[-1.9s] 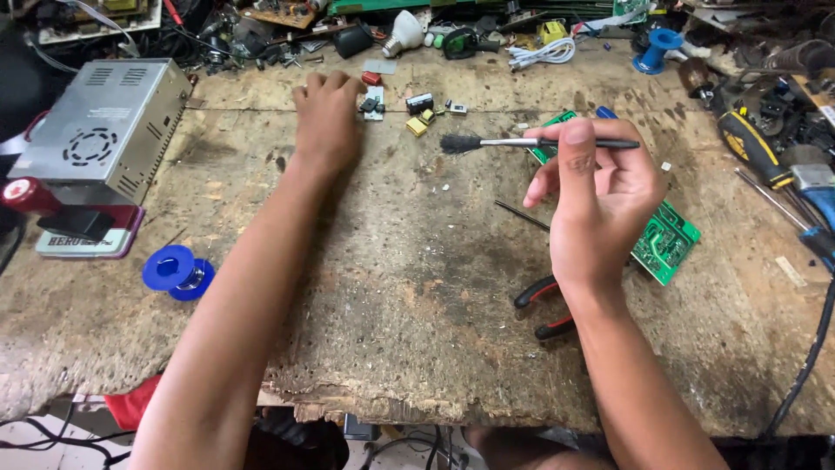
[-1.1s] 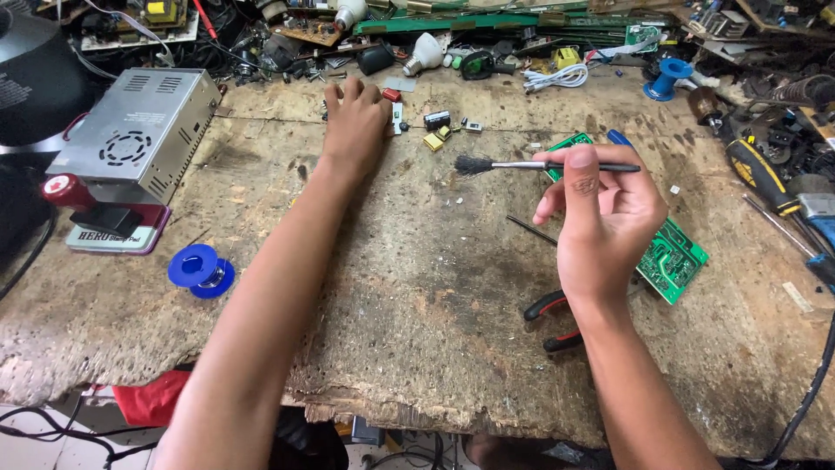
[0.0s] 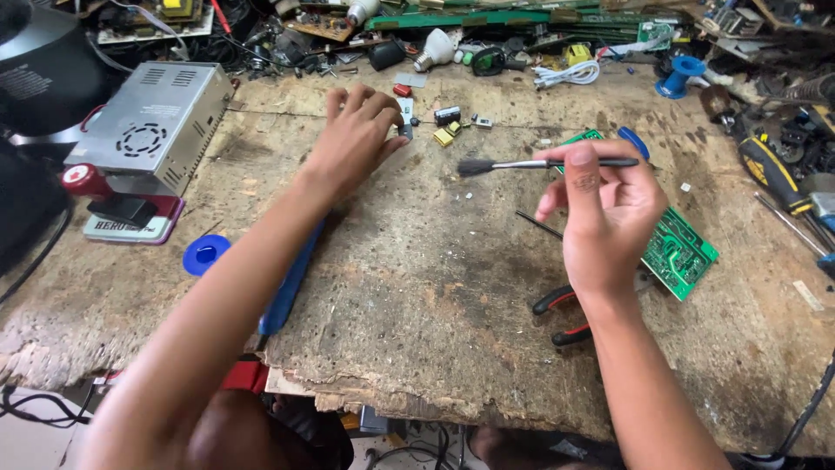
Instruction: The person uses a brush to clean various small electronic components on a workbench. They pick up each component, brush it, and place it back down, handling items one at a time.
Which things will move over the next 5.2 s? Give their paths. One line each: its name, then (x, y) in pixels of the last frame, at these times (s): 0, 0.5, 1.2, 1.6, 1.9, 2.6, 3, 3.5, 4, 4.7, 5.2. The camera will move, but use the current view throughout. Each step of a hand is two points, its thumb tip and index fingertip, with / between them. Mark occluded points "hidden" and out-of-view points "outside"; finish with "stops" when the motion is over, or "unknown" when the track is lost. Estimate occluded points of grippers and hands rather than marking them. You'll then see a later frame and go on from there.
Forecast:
black-handled brush: (548, 163) (482, 200) (453, 209) (460, 219) (453, 222) (432, 240) (443, 222) (447, 232) (448, 230) (437, 231) (450, 225)
square black four-pin component: hidden (389, 227) (358, 228) (355, 224) (354, 223) (350, 224) (351, 221) (357, 249) stops
left hand: (407, 145)/(395, 126) (372, 232)/(404, 240) (339, 231)/(378, 240) (340, 229)/(371, 237) (338, 229)/(366, 240) (338, 230)/(367, 230) (340, 233)/(361, 227) (359, 268)/(360, 239) (354, 272)/(357, 236) (354, 265)/(351, 226) (356, 269)/(351, 230)
right hand: (574, 150)/(565, 166) (514, 197)/(509, 201) (470, 219)/(475, 217) (479, 221)/(482, 215) (476, 221)/(477, 217) (453, 242)/(451, 237) (461, 224)/(464, 221) (462, 233)/(468, 226) (467, 224)/(471, 218) (457, 228)/(461, 223) (463, 225)/(466, 215)

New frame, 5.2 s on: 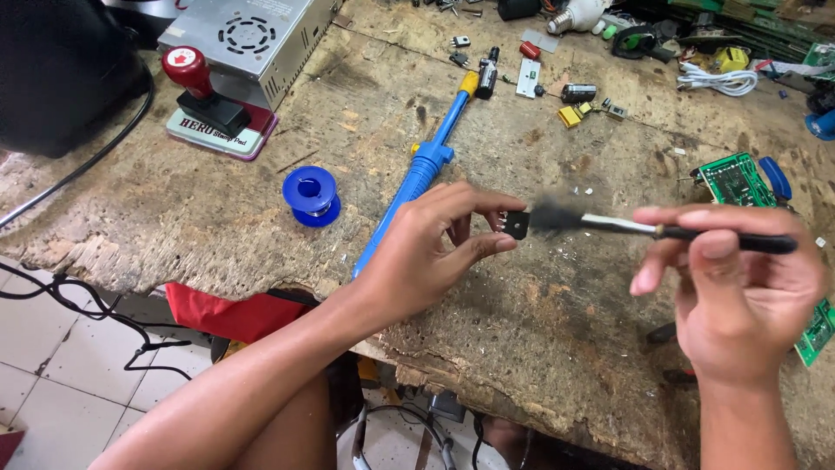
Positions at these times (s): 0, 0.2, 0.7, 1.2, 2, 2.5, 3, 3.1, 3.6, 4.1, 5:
black-handled brush: (659, 231) (675, 214) (655, 219) (650, 216) (647, 222) (644, 220) outside outside outside outside (740, 223)
square black four-pin component: (515, 223) (516, 224) (515, 222) (516, 223) (507, 224) (509, 233) (557, 218) (576, 167) (570, 113) stops
small round black component: (539, 90) (539, 90) (539, 90) (539, 90) (539, 90) (539, 90) (539, 90) (539, 90) hidden hidden (570, 229)
left hand: (510, 249)/(518, 203) (513, 249)/(521, 206) (516, 247)/(522, 205) (515, 248)/(524, 205) (507, 212)/(504, 237) (512, 227)/(502, 254) (568, 217)/(561, 222) (586, 177)/(579, 177) (566, 116)/(573, 94) (536, 85)/(539, 81) (563, 229)/(555, 233)
right hand: (690, 237)/(681, 224) (706, 224)/(700, 216) (675, 233)/(670, 231) (677, 223)/(671, 218) (675, 239)/(664, 229) (675, 226)/(667, 224) outside outside outside outside (809, 219)/(774, 206)

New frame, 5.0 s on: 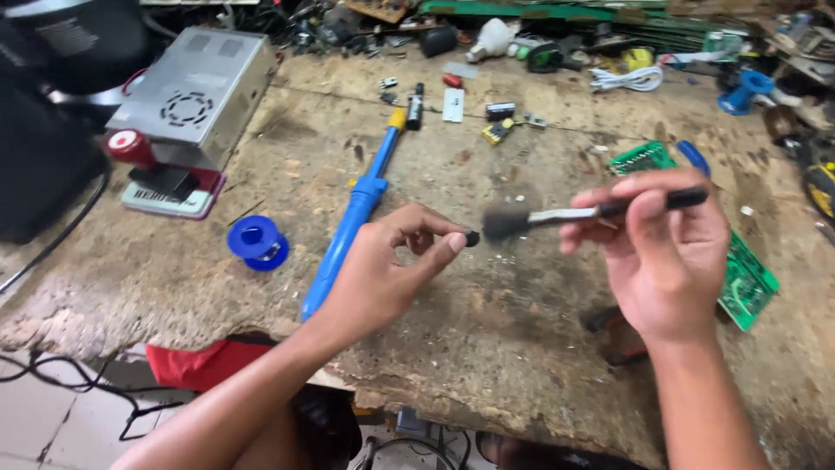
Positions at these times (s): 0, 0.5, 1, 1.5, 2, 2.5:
black-handled brush: (595, 211) (554, 229) (522, 268) (545, 260) (549, 220) (544, 229)
small round black component: (471, 239) (444, 234) (458, 246) (473, 258) (437, 227) (430, 215)
left hand: (460, 240)/(461, 244) (431, 247)/(433, 237) (447, 276)/(465, 268) (466, 271)/(466, 243) (435, 245)/(422, 231) (426, 233)/(420, 219)
right hand: (638, 200)/(621, 193) (580, 213)/(566, 204) (489, 272)/(498, 302) (526, 259)/(494, 259) (596, 229)/(563, 231) (571, 230)/(547, 230)

